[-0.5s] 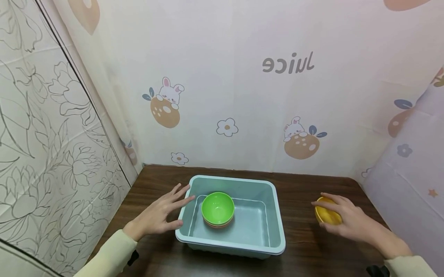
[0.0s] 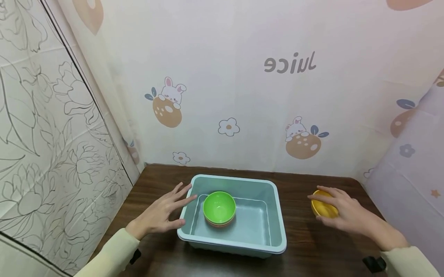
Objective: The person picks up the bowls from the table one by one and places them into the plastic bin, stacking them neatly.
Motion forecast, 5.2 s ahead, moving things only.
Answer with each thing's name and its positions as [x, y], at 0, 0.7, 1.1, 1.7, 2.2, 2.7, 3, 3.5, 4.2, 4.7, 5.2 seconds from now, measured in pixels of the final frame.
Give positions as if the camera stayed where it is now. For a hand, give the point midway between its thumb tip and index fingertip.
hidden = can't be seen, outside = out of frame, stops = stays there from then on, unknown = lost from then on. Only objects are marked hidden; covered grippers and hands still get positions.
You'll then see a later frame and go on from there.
yellow bowl: [325, 205] [315, 194] [311, 190] [298, 185] [282, 183] [267, 180] [260, 180] [247, 184] [235, 191] [228, 195] [224, 200]
right hand: [321, 210] [311, 200] [307, 196] [294, 193] [279, 191] [265, 189] [257, 188] [244, 192] [232, 199] [226, 204] [222, 209]

